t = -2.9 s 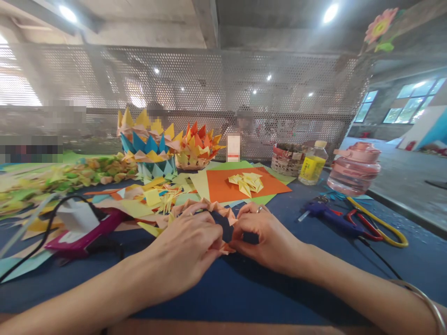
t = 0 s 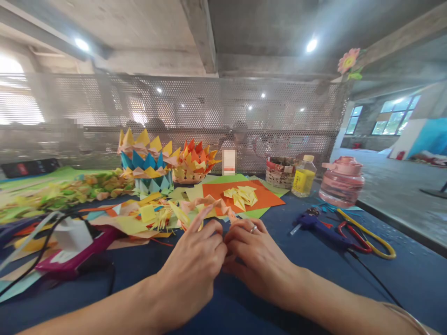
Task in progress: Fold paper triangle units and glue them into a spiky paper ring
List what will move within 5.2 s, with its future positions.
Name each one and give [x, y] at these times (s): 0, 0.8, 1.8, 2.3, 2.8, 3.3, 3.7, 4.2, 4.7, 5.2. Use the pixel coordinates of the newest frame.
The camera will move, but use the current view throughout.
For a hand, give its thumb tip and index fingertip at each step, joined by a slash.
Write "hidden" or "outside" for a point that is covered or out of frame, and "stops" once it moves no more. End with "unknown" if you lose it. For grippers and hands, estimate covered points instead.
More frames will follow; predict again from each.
peach spiky paper ring: [213, 223] [213, 224] [213, 234] [204, 233] stops
left hand: [216, 257]/[220, 265] [211, 258]/[216, 264] [203, 205]/[208, 214] [168, 183]/[179, 187] [176, 184]/[169, 204] [156, 170]/[146, 194] [168, 179]/[174, 189] [176, 184]/[174, 193] [176, 189]/[168, 200] [163, 196]/[175, 189]
right hand: [222, 261]/[225, 260] [226, 270]/[221, 264] [249, 214]/[246, 218] [251, 208]/[249, 211] [247, 200]/[248, 208] [210, 193]/[215, 200] [238, 191]/[237, 194] [242, 197]/[244, 202] [249, 200]/[250, 206] [250, 201]/[245, 201]

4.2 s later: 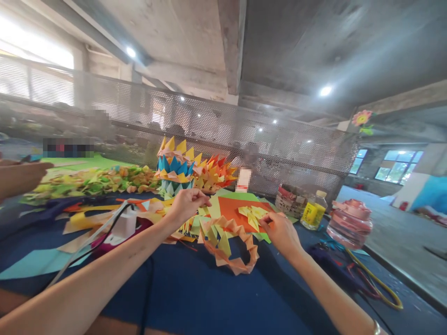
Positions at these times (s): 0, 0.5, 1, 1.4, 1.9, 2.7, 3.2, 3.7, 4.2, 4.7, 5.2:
dark blue hot glue gun: [333, 265] [333, 265] [333, 265] [333, 265] [333, 265] [333, 265] [333, 265] [333, 265] [330, 250] [266, 217] [257, 234]
yellow folded paper unit: hidden hidden hidden hidden hidden [243, 218] [225, 247] [235, 213] [233, 205] [221, 196] [227, 204]
left hand: [210, 197]/[206, 204] [206, 201]/[198, 209] [192, 204]/[202, 199] [200, 202]/[204, 201] [204, 202]/[206, 203] [217, 200]/[217, 204] [234, 240]/[241, 236] [238, 211]/[232, 214] [235, 201]/[233, 206] [222, 194]/[222, 190] [227, 202]/[226, 202]
right hand: [262, 220]/[262, 225] [266, 224]/[266, 230] [266, 225]/[260, 223] [266, 226]/[260, 227] [258, 223]/[260, 227] [254, 213]/[250, 217] [241, 238]/[232, 235] [323, 255]/[322, 251] [329, 254]/[330, 258] [260, 225]/[255, 219] [256, 241]/[253, 240]

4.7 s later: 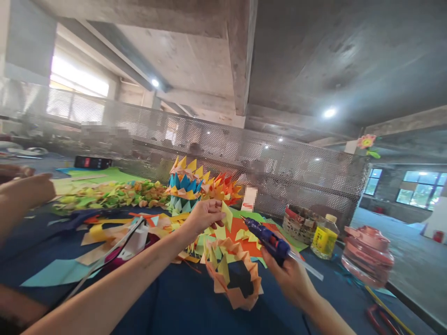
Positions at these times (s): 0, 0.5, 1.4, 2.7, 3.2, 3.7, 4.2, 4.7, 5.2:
dark blue hot glue gun: [270, 241] [261, 259] [260, 261] [261, 264] [277, 257] [323, 283] [333, 299] stops
yellow folded paper unit: [226, 216] [231, 224] [234, 226] [231, 222] [228, 217] [229, 219] [239, 229] [245, 266] [240, 287]
left hand: [227, 214]/[227, 210] [232, 223]/[231, 223] [234, 228]/[236, 228] [234, 220]/[235, 219] [229, 215]/[232, 214] [230, 218]/[232, 215] [239, 228]/[237, 230] [240, 263]/[240, 271] [233, 285]/[234, 293]
right hand: [264, 249]/[260, 242] [260, 266]/[257, 265] [259, 269]/[256, 264] [260, 271]/[260, 276] [275, 263]/[278, 267] [320, 292]/[334, 292] [257, 285]/[255, 278] [250, 300]/[243, 315] [258, 306]/[241, 326]

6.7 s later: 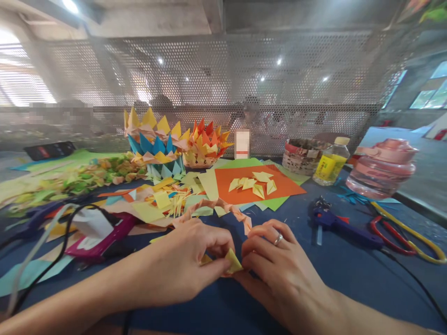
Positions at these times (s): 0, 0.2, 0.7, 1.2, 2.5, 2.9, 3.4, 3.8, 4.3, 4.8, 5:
peach spiky paper ring: [217, 236] [217, 236] [216, 238] [219, 243] [222, 244] [223, 243] [225, 238] [235, 228] [238, 238] [236, 228] [232, 219]
yellow folded paper unit: [233, 262] [234, 263] [237, 263] [235, 252] [233, 264] [234, 264] [241, 244] [225, 240] [225, 244] hidden hidden
left hand: [223, 260]/[221, 276] [226, 261]/[224, 277] [228, 265]/[235, 261] [229, 265]/[224, 256] [222, 263]/[223, 276] [225, 265]/[223, 275] [215, 221]/[219, 224] [206, 209]/[215, 214] [210, 231]/[227, 216] [249, 259]/[245, 255] [236, 249]/[232, 255]
right hand: [235, 260]/[245, 273] [236, 261]/[246, 273] [236, 266]/[238, 271] [234, 261]/[240, 269] [230, 274]/[238, 282] [236, 280]/[240, 273] [237, 256]/[247, 267] [222, 269]/[236, 258] [256, 242]/[240, 244] [272, 205]/[262, 205] [275, 204]/[274, 213]

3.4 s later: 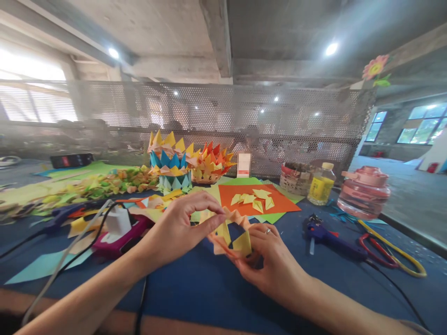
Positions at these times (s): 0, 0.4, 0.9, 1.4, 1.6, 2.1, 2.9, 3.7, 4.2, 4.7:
peach spiky paper ring: [229, 235] [237, 232] [240, 236] [238, 230] [234, 223] [227, 225] [228, 218] stops
yellow folded paper unit: [242, 244] [229, 242] [230, 240] hidden hidden hidden hidden hidden hidden hidden
left hand: [225, 214]/[227, 218] [219, 205]/[224, 210] [221, 223]/[234, 212] [248, 254]/[245, 254] [238, 247]/[234, 254] [231, 239]/[221, 244] [254, 233]/[259, 237] [240, 250]/[259, 249] [243, 247]/[258, 249] [237, 234]/[255, 233]
right hand: [238, 254]/[246, 263] [225, 268]/[237, 258] [254, 238]/[242, 239] [267, 210]/[259, 211] [270, 209]/[269, 217] [276, 203]/[273, 208] [269, 210]/[263, 211] [284, 197]/[278, 199] [271, 196]/[267, 197] [271, 192]/[269, 193]

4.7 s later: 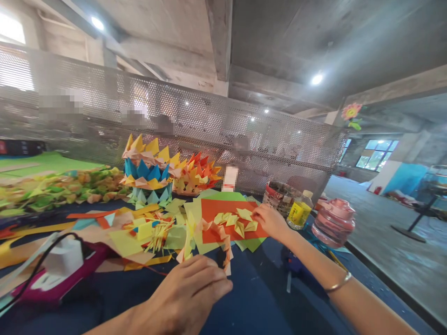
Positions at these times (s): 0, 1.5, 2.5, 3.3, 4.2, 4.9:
peach spiky paper ring: [207, 251] [200, 266] stops
dark blue hot glue gun: [296, 264] [296, 264] [241, 270] [242, 272] stops
yellow folded paper unit: [251, 226] [211, 235] [203, 237] [204, 239] [200, 234] [199, 230]
left hand: [218, 290]/[238, 289] [216, 232]/[213, 229] [210, 223]/[204, 238] [211, 225]/[207, 242] [208, 221]/[197, 238] [206, 217]/[200, 232]
right hand: [255, 216]/[253, 216] [320, 286]/[305, 263] [239, 280]/[234, 267] [240, 281]/[240, 281] [241, 285]/[242, 285] [241, 285]/[243, 286]

